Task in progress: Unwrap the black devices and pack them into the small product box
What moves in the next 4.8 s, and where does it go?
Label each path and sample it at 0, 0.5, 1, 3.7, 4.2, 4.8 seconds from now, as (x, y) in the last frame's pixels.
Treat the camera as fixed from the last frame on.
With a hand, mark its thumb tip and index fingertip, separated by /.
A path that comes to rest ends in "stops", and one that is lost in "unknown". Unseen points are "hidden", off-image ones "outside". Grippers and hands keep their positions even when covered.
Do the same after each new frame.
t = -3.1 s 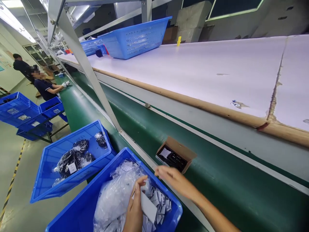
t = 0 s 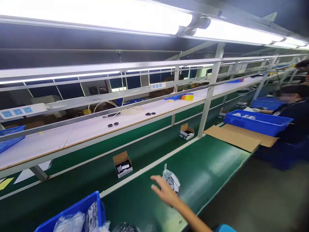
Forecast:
clear bag for white packets: (171, 180) (171, 180) (171, 180) hidden hidden (189, 186)
clear bag for black round parts: (126, 227) (159, 207) (187, 190) hidden hidden (184, 179)
pile of white packets: (172, 182) (172, 182) (172, 182) hidden hidden (190, 189)

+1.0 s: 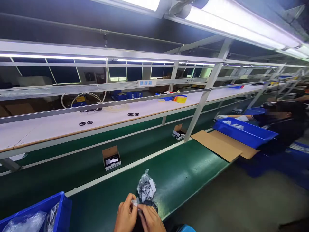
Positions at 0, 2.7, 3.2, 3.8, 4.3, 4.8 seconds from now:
clear bag for white packets: (146, 187) hidden hidden (157, 195) (150, 186) (150, 178)
clear bag for black round parts: (144, 211) hidden hidden (146, 196) stops
pile of white packets: (146, 189) hidden hidden (157, 198) (150, 189) (149, 179)

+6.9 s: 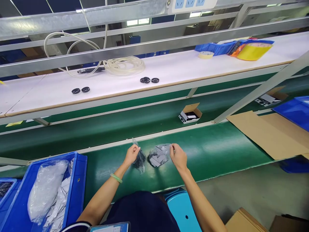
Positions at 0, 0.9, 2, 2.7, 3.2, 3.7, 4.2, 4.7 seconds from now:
clear bag for white packets: (159, 155) (165, 154) (167, 151) (172, 158) (172, 163) (174, 157) (167, 152) (161, 152)
clear bag for black round parts: (139, 159) (142, 156) (142, 149) (154, 169) (174, 173) (175, 165) (177, 159) (172, 157)
pile of black round parts: (139, 160) (144, 169) stops
pile of white packets: (158, 157) (158, 160) (159, 159) (165, 162) stops
left hand: (141, 148)/(136, 152) (139, 137)/(135, 139) (135, 137)/(134, 140) (146, 144)/(143, 145) (165, 144)/(167, 143) (159, 138)/(161, 140) (152, 133)/(151, 135) (146, 133)/(143, 134)
right hand: (172, 147)/(170, 148) (176, 144)/(174, 146) (174, 135)/(173, 138) (172, 137)/(172, 140) (171, 140)/(170, 142) (180, 140)/(180, 143) (190, 142)/(186, 143) (174, 159)/(172, 160)

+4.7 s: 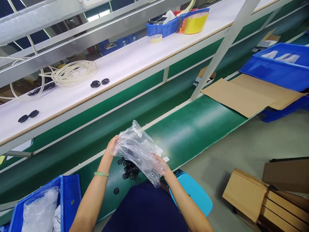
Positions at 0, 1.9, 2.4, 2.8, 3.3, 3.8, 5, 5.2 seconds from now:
clear bag for white packets: (140, 150) (141, 157) (139, 158) (135, 156) (135, 154) (135, 156) (110, 138) (106, 140)
clear bag for black round parts: (138, 157) (138, 167) (135, 165) (132, 163) (132, 161) (132, 163) (106, 147) (102, 149)
left hand: (120, 137)/(118, 138) (125, 146)/(124, 150) (122, 144)/(122, 145) (121, 142)/(121, 142) (126, 143)/(126, 146) (125, 144)/(127, 146) (85, 135)/(85, 136) (88, 136)/(89, 137)
right hand: (156, 152)/(155, 153) (139, 147)/(138, 148) (139, 142)/(138, 147) unknown

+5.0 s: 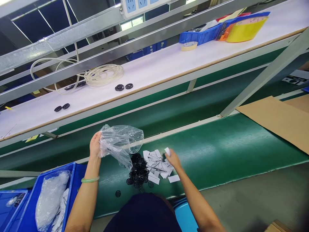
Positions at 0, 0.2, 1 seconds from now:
left hand: (102, 133)/(101, 133) (104, 135)/(104, 136) (77, 216)/(82, 207)
right hand: (164, 152)/(166, 150) (157, 151)/(161, 144) (76, 217)/(75, 206)

